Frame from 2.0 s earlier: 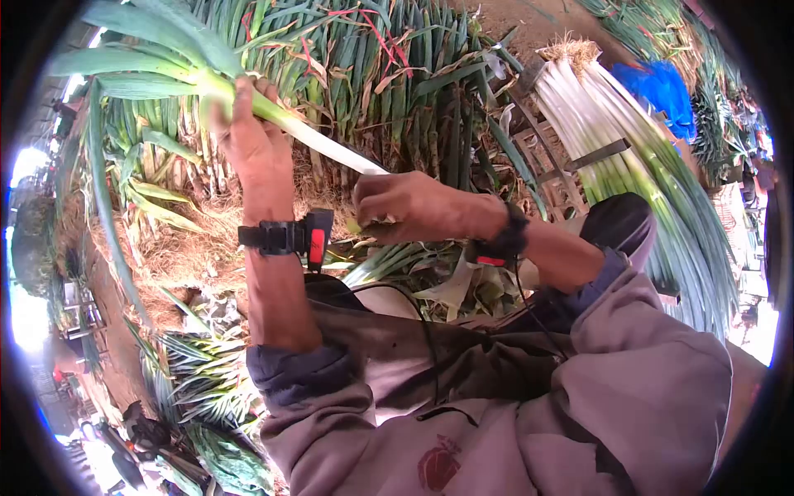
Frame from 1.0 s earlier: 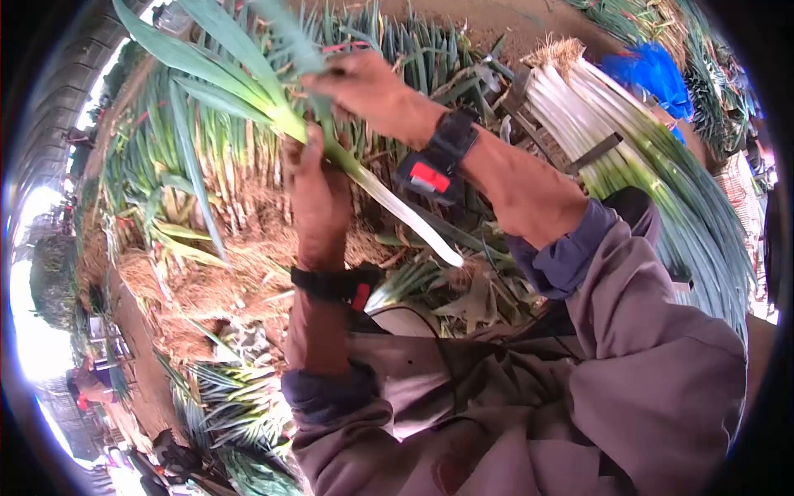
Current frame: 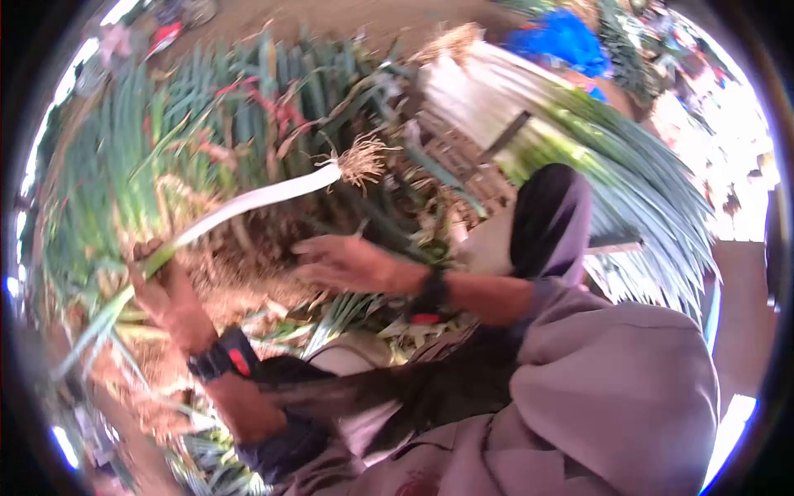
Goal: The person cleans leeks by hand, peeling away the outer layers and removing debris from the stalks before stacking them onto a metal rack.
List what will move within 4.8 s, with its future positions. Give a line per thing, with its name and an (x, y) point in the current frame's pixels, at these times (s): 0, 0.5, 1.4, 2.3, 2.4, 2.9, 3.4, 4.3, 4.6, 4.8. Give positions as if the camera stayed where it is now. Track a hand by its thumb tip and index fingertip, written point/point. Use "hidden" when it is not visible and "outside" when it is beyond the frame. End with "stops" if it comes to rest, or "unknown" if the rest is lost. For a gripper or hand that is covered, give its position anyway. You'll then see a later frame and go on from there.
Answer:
leek: (167, 250) (372, 9) (568, 117) hidden hidden hidden hidden hidden hidden hidden
leek: hidden hidden hidden hidden hidden hidden (249, 203) (175, 227) (145, 266) (151, 265)
left hand: (130, 262)/(139, 248) (256, 170)/(284, 155) (298, 162)/(310, 159) (198, 236)/(222, 213) (181, 247)/(203, 226) (182, 256)/(201, 240) (178, 240)/(190, 230) (148, 217)/(145, 198) (119, 255)/(116, 235) (130, 256)/(127, 243)
right hand: (306, 266)/(304, 248) (383, 9)/(385, 7) (557, 131)/(560, 125) (245, 212)/(250, 202) (213, 229)/(214, 225) (197, 230)/(203, 231) (273, 236)/(273, 237) (231, 256)/(223, 234) (188, 286)/(187, 265) (196, 292)/(200, 272)

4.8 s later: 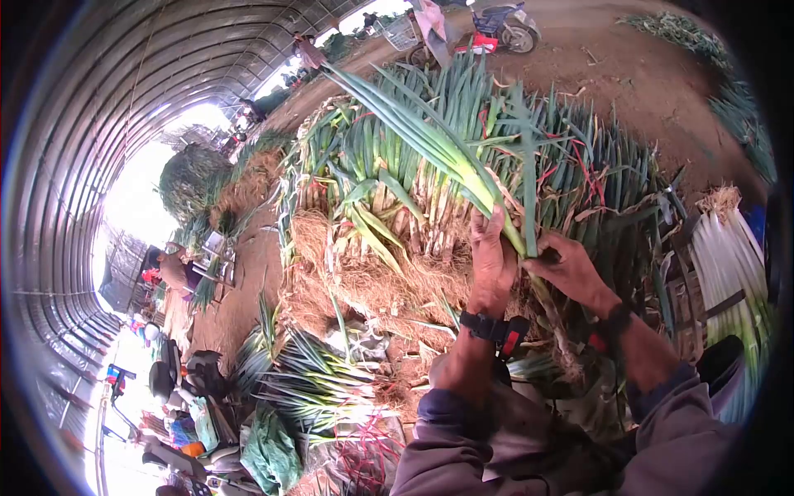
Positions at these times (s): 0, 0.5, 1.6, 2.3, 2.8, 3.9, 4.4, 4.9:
leek: (506, 226) (469, 224) (504, 232) (502, 228) (500, 221) (506, 228) (517, 230) (492, 236)
left hand: (498, 207)/(489, 195) (471, 217)/(460, 201) (486, 201)/(488, 201) (477, 198)/(487, 196) (482, 206)/(484, 198) (488, 207)/(482, 195) (505, 209)/(492, 198) (462, 203)/(455, 201)
right hand: (527, 269)/(539, 260) (586, 338)/(585, 329) (547, 257)/(546, 252) (566, 292)/(567, 276) (548, 279)/(551, 268) (542, 281)/(547, 269) (549, 301)/(552, 288) (546, 321)/(547, 308)

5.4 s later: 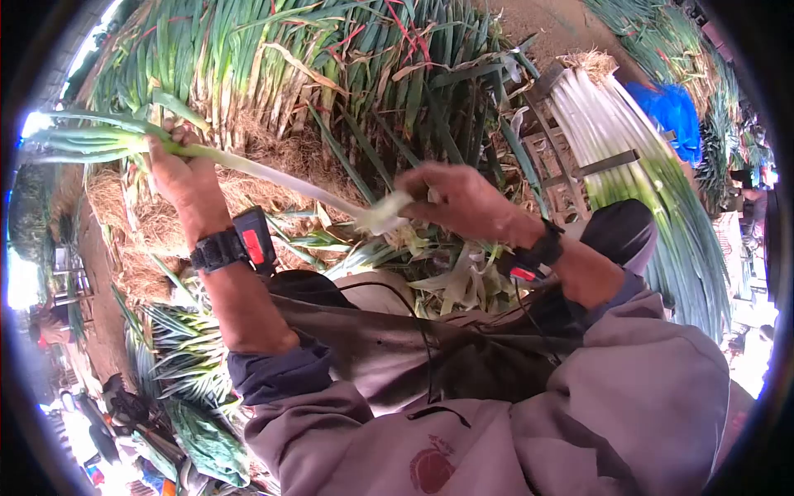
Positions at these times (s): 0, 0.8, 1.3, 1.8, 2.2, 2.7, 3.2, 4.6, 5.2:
leek: (192, 150) (187, 188) (204, 209) (158, 190) (155, 188) (173, 174) (170, 171) (316, 103) (301, 92)
leek: hidden hidden hidden hidden hidden hidden (282, 76) (351, 72) (328, 89)
left hand: (147, 133)/(158, 125) (150, 176)/(157, 174) (182, 198)/(184, 198) (124, 159)/(137, 169) (136, 146)/(143, 151) (150, 140)/(159, 140) (150, 137)/(159, 136) (318, 38)/(315, 39) (291, 41)/(298, 30)
right hand: (406, 219)/(399, 193) (390, 170)/(382, 195) (390, 272)/(382, 282) (437, 212)/(432, 206) (301, 127)/(308, 133) (266, 118)/(274, 126) (275, 108)/(281, 115) (464, 172)/(461, 133) (333, 85)/(323, 71)

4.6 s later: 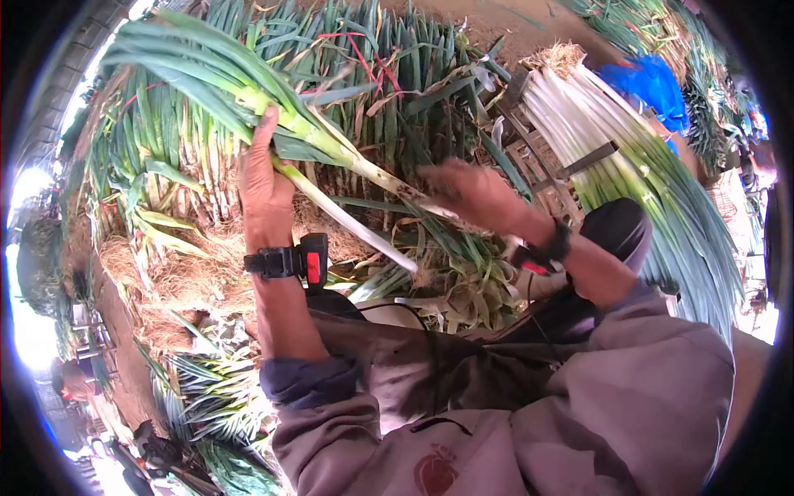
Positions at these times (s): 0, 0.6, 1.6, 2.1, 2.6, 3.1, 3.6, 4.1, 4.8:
leek: (285, 170) (268, 166) (255, 188) (259, 186) (258, 186) (221, 200) (198, 225) (207, 277) (165, 268)
leek: (310, 134) (289, 161) (269, 160) (293, 151) (296, 162) (225, 166) (200, 199) (201, 284) (166, 271)
left hand: (272, 112)/(273, 107) (246, 124)/(254, 105) (241, 136)/(221, 127) (245, 139)/(253, 135) (240, 140)/(251, 137) (190, 158)/(189, 161) (158, 199)/(165, 193) (187, 265)/(188, 264) (137, 258)/(135, 253)
right hand: (432, 208)/(424, 171) (289, 161)/(280, 147) (355, 201)/(350, 166) (304, 160)/(296, 140) (314, 175)/(314, 157) (429, 233)/(424, 228) (379, 245)/(371, 223) (348, 298)/(360, 283) (427, 204)/(423, 198)

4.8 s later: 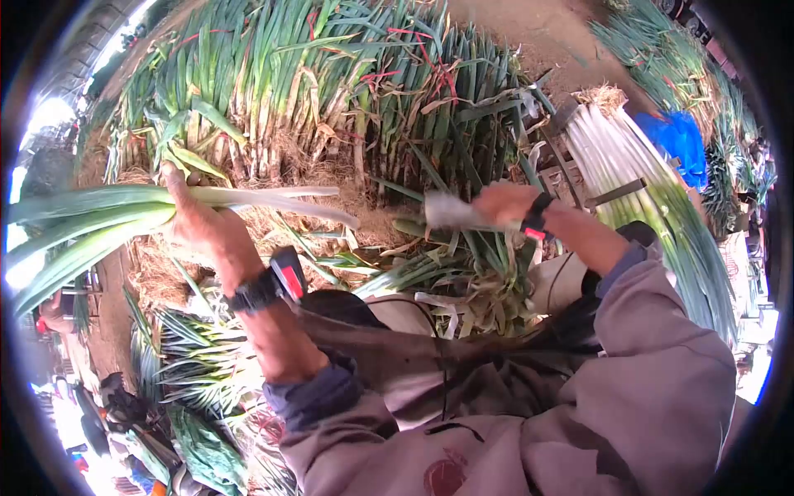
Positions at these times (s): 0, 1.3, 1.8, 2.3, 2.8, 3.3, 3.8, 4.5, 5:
leek: (205, 195) (287, 163) (386, 126) (387, 125) (342, 132) (315, 152) (335, 153) (339, 158) (344, 148)
leek: (205, 198) (282, 163) (392, 115) (395, 116) (347, 122) (321, 143) (340, 142) (344, 147) (351, 138)
leek: hidden (430, 116) (454, 98) (428, 111) (358, 93) (322, 110) (352, 119) (355, 126) (367, 117)
left hand: (178, 174)/(174, 171) (285, 125)/(275, 119) (400, 81)/(387, 83) (405, 76)/(398, 75) (347, 78)/(342, 80) (312, 102)/(307, 101) (340, 99)/(328, 100) (345, 105)/(330, 104) (352, 97)/(337, 88)
right hand: (472, 202)/(468, 196) (430, 140)/(438, 129) (469, 166)/(476, 139) (452, 125)/(441, 112) (423, 156)/(415, 138) (476, 228)/(475, 219) (399, 156)/(400, 140) (396, 166)/(407, 158) (401, 137)/(396, 149)

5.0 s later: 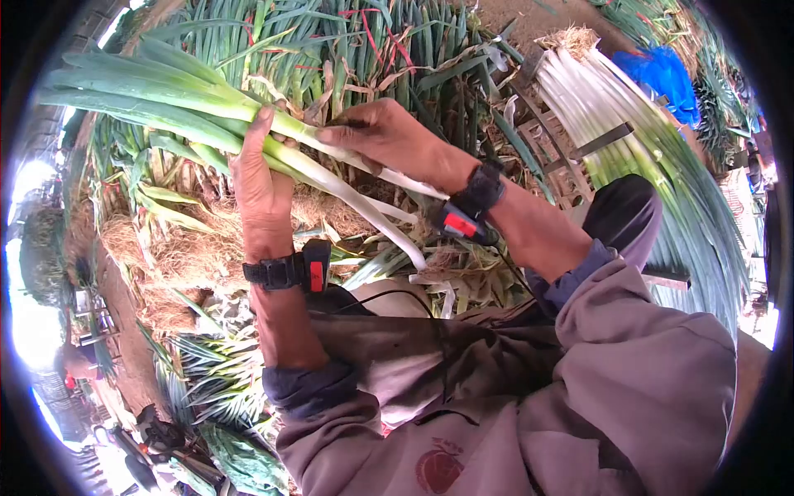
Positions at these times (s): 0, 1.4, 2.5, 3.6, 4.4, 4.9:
leek: (275, 162) (214, 194) (221, 182) (244, 138) hidden outside
leek: (279, 150) (217, 183) (219, 171) (250, 124) hidden outside
leek: (288, 125) (211, 160) (216, 144) (242, 111) hidden outside
left hand: (266, 110)/(256, 102) (182, 148)/(187, 140) (187, 135)/(187, 138) (215, 116)/(223, 102) unknown
right hand: (324, 138)/(328, 148) (376, 201)/(361, 181) (477, 200)/(474, 191) (410, 169)/(391, 145) outside outside

